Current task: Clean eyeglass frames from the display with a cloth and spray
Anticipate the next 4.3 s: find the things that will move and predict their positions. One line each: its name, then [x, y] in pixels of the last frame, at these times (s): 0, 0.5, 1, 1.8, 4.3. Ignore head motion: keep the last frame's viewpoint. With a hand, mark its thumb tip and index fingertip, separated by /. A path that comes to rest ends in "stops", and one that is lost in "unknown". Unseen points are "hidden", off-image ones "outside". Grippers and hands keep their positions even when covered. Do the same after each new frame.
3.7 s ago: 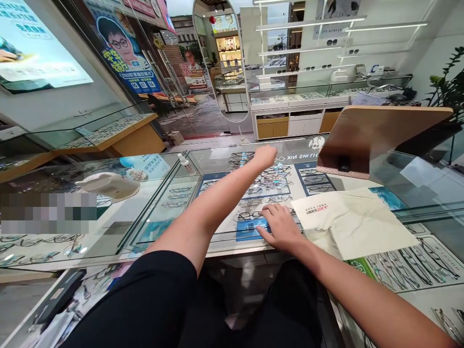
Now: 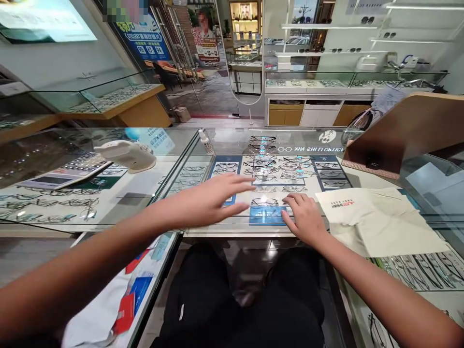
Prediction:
dark thin-rimmed eyeglasses with blue tag: [297, 161] [304, 153] [297, 146] [104, 287] hidden
left hand: [248, 208]/[257, 193] [299, 159]/[296, 162] [298, 153]/[295, 151] [91, 300]/[103, 295] unknown

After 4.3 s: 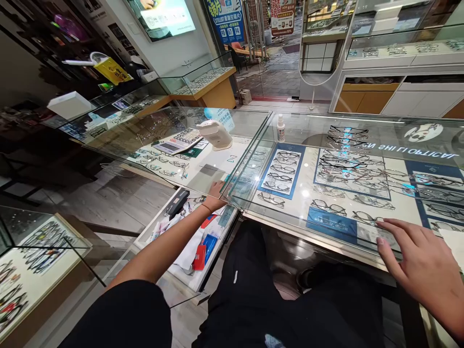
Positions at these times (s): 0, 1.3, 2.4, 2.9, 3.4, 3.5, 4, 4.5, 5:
thin metal eyeglasses with blue tag: [410, 186] [421, 174] [199, 242] [220, 201] [228, 180] [227, 179] [229, 180] [226, 181] hidden

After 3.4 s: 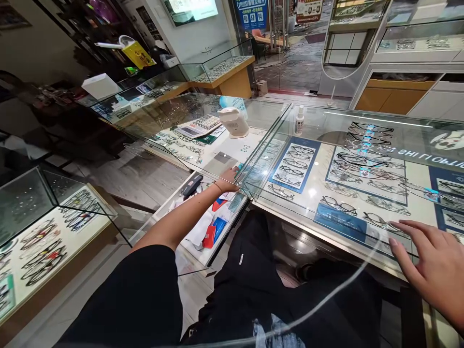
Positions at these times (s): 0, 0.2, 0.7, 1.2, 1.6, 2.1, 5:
thin metal eyeglasses with blue tag: [431, 194] [431, 194] [431, 194] [431, 194] [431, 194] [431, 194] [237, 176]
left hand: [240, 185]/[240, 182] [238, 185]/[241, 182] [241, 186]/[243, 179] [238, 189]/[237, 185] [275, 247]/[270, 244] [438, 204]/[426, 200] [232, 200]/[233, 197]
right hand: [392, 243]/[394, 225] [392, 242]/[394, 225] [392, 241]/[393, 225] [392, 240]/[393, 225] [392, 234]/[389, 221] [391, 232]/[389, 220] [392, 242]/[392, 223]

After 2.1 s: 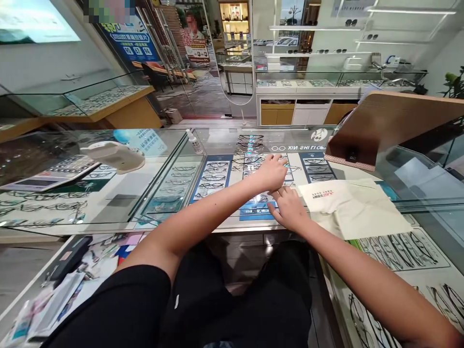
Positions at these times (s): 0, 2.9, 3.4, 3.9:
thin metal eyeglasses with blue tag: [286, 170] [144, 217] hidden hidden
left hand: [283, 175]/[282, 175] [142, 247]/[145, 243] [220, 217]/[227, 203] [249, 139]/[251, 137]

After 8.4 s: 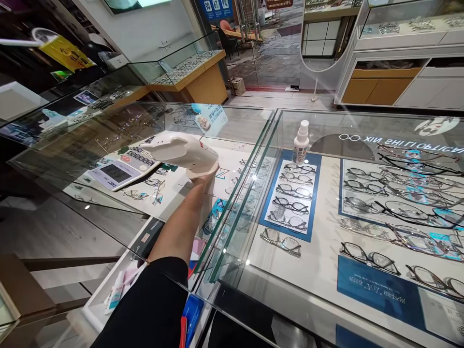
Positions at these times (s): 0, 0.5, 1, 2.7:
black-rimmed eyeglasses with blue tag: [412, 157] [412, 157] [412, 157] [415, 148]

